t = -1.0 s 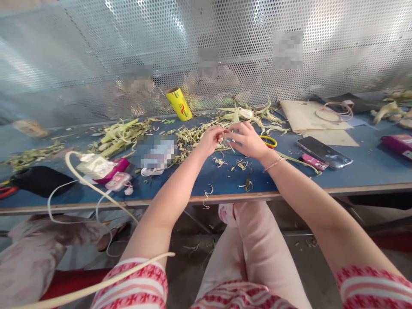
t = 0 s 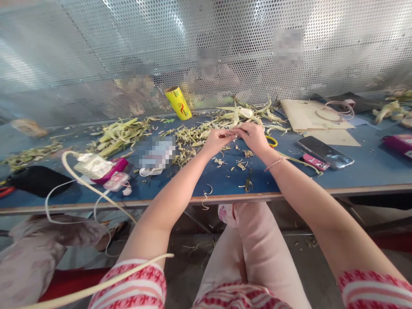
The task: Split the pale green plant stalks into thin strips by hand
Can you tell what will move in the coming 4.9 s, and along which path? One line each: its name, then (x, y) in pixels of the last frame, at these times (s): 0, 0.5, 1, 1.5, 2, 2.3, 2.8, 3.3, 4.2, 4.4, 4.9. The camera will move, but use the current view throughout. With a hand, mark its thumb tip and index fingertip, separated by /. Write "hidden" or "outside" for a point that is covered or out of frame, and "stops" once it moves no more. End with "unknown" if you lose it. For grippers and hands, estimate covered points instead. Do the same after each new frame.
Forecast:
left hand: (237, 137)/(235, 137) (237, 132)/(232, 140) (233, 130)/(229, 137) (236, 135)/(233, 140) (239, 137)/(233, 143) (241, 137)/(232, 144) (241, 135)/(232, 142) (243, 135)/(237, 141) (229, 124)/(231, 127) (229, 128)/(233, 127) (236, 131)/(237, 130)
right hand: (234, 129)/(233, 134) (237, 125)/(236, 127) (236, 128)/(237, 132) (240, 121)/(246, 132) (237, 126)/(242, 135) (233, 128)/(243, 135) (233, 127)/(238, 136) (233, 125)/(242, 138) (230, 129)/(242, 139) (232, 126)/(245, 137) (233, 125)/(244, 134)

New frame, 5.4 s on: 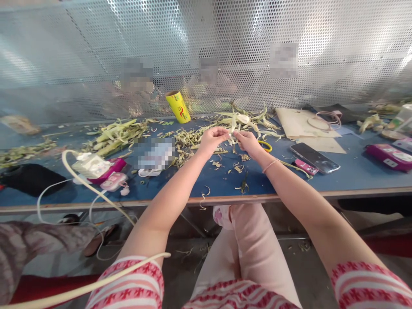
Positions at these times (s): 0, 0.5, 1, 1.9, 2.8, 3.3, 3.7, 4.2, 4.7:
left hand: (231, 134)/(228, 132) (229, 134)/(227, 132) (234, 143)/(237, 139) (240, 146)/(235, 137) (225, 126)/(232, 137) (230, 131)/(231, 145) (228, 128)/(231, 137) (232, 133)/(230, 144) (222, 126)/(226, 134)
right hand: (231, 130)/(242, 139) (229, 131)/(240, 140) (235, 126)/(243, 137) (242, 122)/(247, 135) (231, 129)/(238, 142) (240, 123)/(245, 136) (234, 131)/(241, 140) (234, 134)/(235, 141) (234, 129)/(235, 138)

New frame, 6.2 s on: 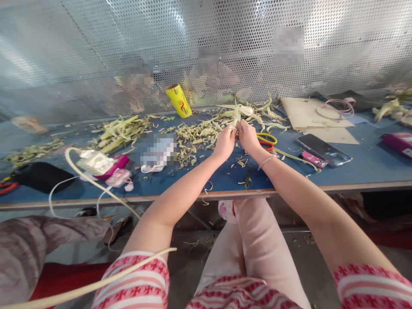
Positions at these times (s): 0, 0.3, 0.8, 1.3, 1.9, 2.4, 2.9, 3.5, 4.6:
left hand: (235, 130)/(235, 135) (229, 124)/(229, 129) (232, 123)/(230, 131) (232, 124)/(233, 129) (231, 122)/(231, 131) (222, 120)/(226, 127) (233, 122)/(233, 129) (236, 125)/(233, 131) (232, 122)/(231, 129)

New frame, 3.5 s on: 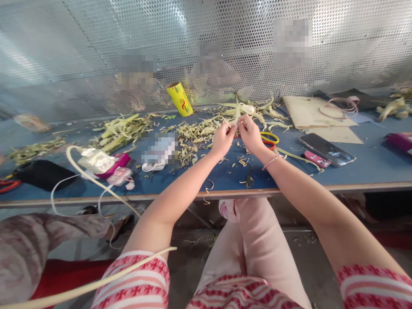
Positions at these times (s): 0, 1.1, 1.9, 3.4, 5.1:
left hand: (238, 123)/(235, 130) (233, 120)/(233, 128) (231, 119)/(232, 127) (236, 127)/(235, 128) (236, 123)/(234, 133)
right hand: (237, 123)/(238, 125) (240, 117)/(244, 122) (246, 112)/(244, 114) (238, 123)/(240, 129) (238, 119)/(242, 126)

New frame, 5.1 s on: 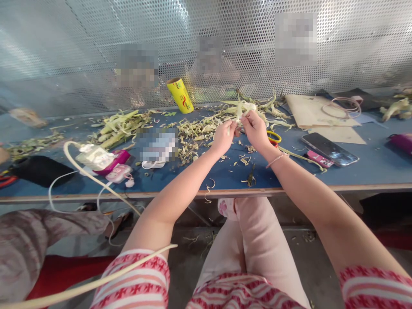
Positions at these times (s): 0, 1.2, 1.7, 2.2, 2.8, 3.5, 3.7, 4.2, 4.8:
thin pale green stalk strip: (238, 121) (237, 124) (239, 126) (239, 126) (237, 131) (231, 125) (230, 125) (232, 125) (239, 124)
left hand: (238, 121)/(236, 131) (233, 120)/(235, 123) (236, 123)/(239, 123) (239, 125)/(239, 127) (236, 132)/(231, 132) (226, 124)/(222, 124) (227, 124)/(223, 124) (231, 129)/(228, 129) (240, 130)/(238, 131)
right hand: (241, 117)/(245, 124) (241, 116)/(246, 123) (240, 121)/(246, 125) (237, 121)/(245, 126) (239, 124)/(240, 126) (237, 134)/(230, 132) (235, 137)/(229, 136) (236, 128)/(232, 131) (239, 122)/(235, 127)

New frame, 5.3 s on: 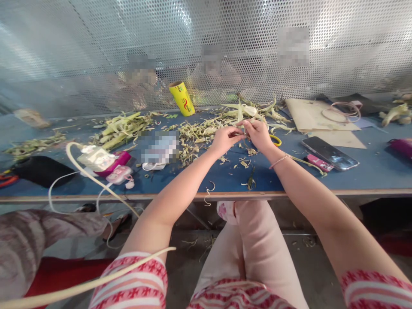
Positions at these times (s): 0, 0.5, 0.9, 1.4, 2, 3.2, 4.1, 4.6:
left hand: (245, 137)/(243, 136) (238, 130)/(237, 131) (238, 130)/(237, 132) (241, 135)/(241, 137) (237, 123)/(235, 128) (239, 129)/(237, 133) (242, 132)/(239, 134) (238, 131)/(237, 131)
right hand: (242, 120)/(237, 128) (248, 116)/(246, 115) (239, 128)/(239, 125) (237, 130)/(244, 124) (236, 128)/(242, 123) (251, 114)/(251, 107) (247, 123)/(237, 125) (247, 125)/(236, 127)

